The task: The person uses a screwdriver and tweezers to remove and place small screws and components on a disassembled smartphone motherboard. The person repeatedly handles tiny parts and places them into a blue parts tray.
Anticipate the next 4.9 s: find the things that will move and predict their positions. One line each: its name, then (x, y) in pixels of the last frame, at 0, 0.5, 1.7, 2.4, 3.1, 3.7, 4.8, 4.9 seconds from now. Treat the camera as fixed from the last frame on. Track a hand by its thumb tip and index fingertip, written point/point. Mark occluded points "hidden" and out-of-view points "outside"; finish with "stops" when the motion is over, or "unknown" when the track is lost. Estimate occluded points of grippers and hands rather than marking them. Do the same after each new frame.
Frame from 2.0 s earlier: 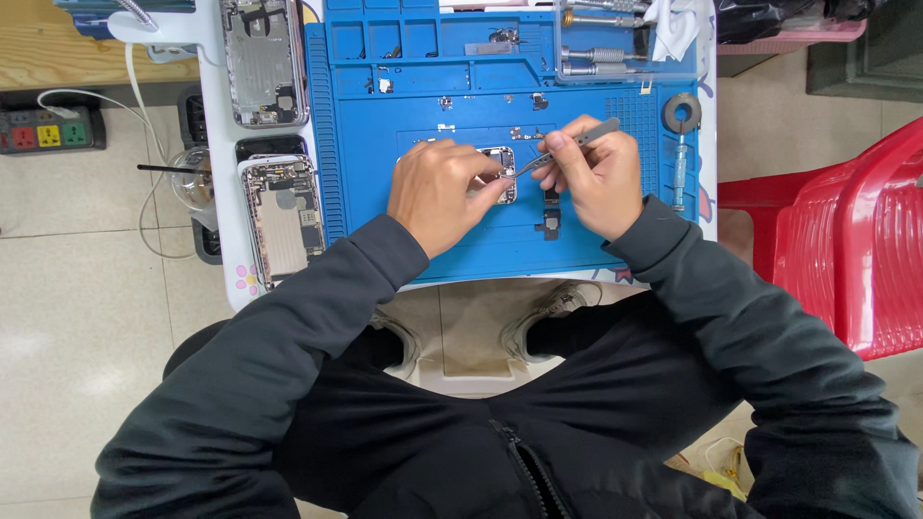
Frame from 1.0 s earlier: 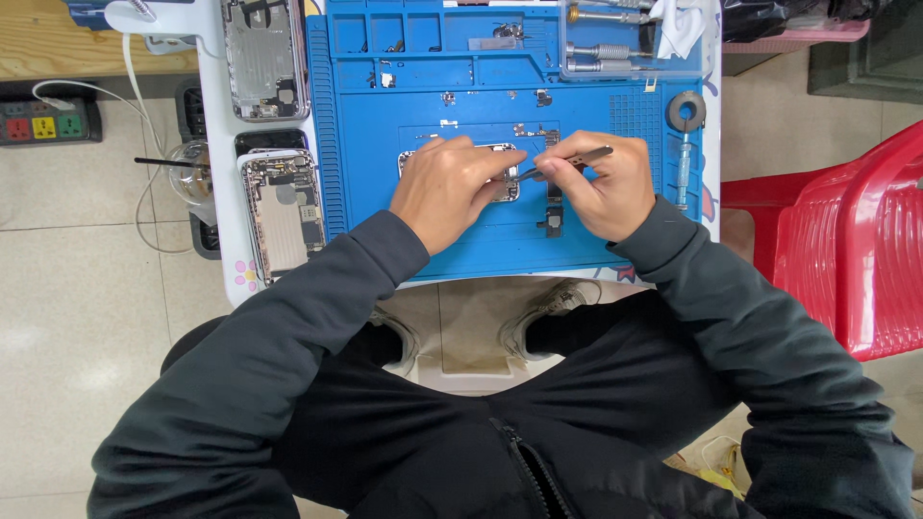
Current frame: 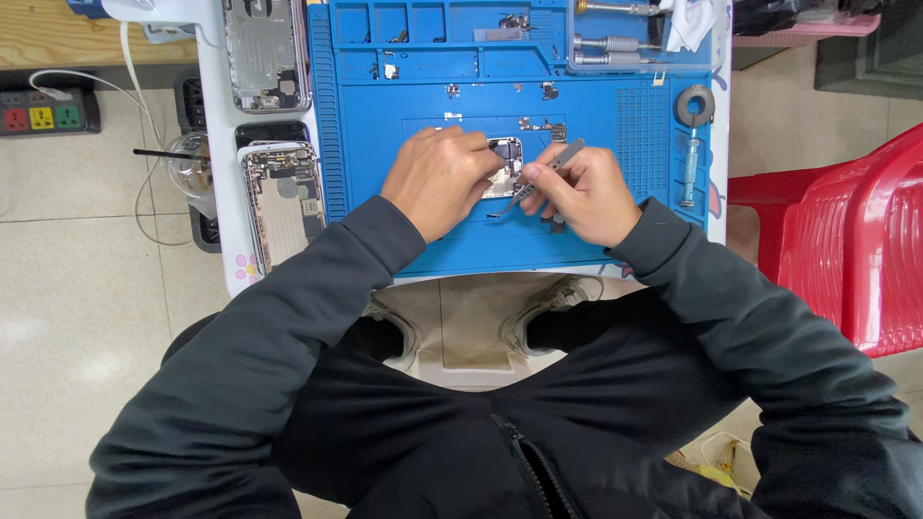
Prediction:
metal tweezers: (541, 176) (539, 178) (542, 207) stops
left hand: (486, 179)/(491, 175) (485, 188)/(489, 178) (478, 197)/(483, 198) (479, 197)/(484, 195) (483, 203)/(480, 203) stops
right hand: (528, 169)/(523, 191) (526, 164)/(525, 186) (516, 211)/(516, 208) stops

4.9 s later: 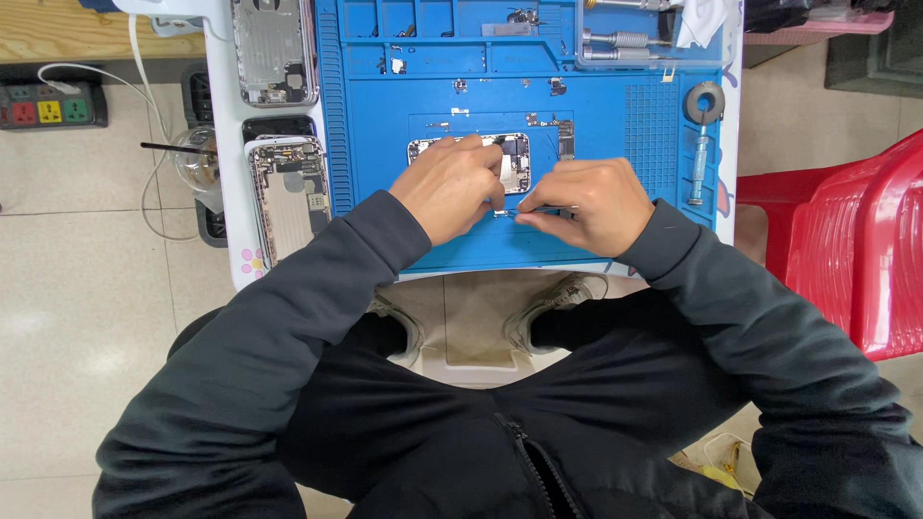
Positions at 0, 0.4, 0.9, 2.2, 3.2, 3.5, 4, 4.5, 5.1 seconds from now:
metal tweezers: (551, 211) (551, 210) (555, 200) (554, 229) (548, 225) (549, 227) (548, 226) (542, 223) (539, 225)

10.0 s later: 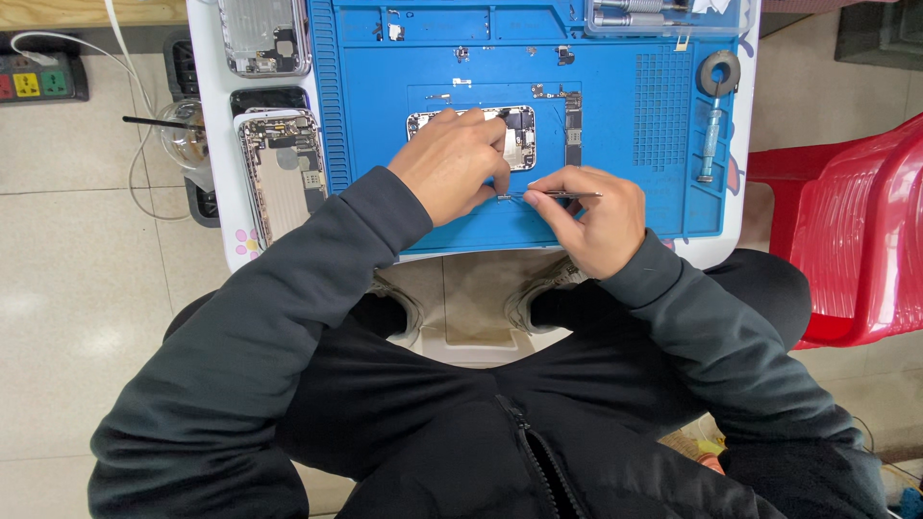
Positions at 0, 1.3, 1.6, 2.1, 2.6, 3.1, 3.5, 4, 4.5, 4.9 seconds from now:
metal tweezers: (554, 195) (555, 196) (554, 197) (559, 194) (643, 146) (693, 105) (672, 107) (665, 108) (656, 111) (655, 111)
left hand: (488, 188)/(492, 188) (490, 190)/(493, 187) (491, 190)/(495, 186) (492, 187)/(494, 185) (495, 179)/(502, 175) (515, 167)/(519, 134) (511, 164)/(510, 140) (502, 128)/(502, 127) stops
right hand: (533, 185)/(532, 187) (536, 188)/(536, 192) (534, 187)/(536, 192) (540, 186)/(541, 191) (609, 132)/(609, 131) (671, 92)/(658, 84) (663, 118)/(659, 81) (660, 135)/(660, 94) (654, 123)/(658, 98) (706, 111)/(737, 120)

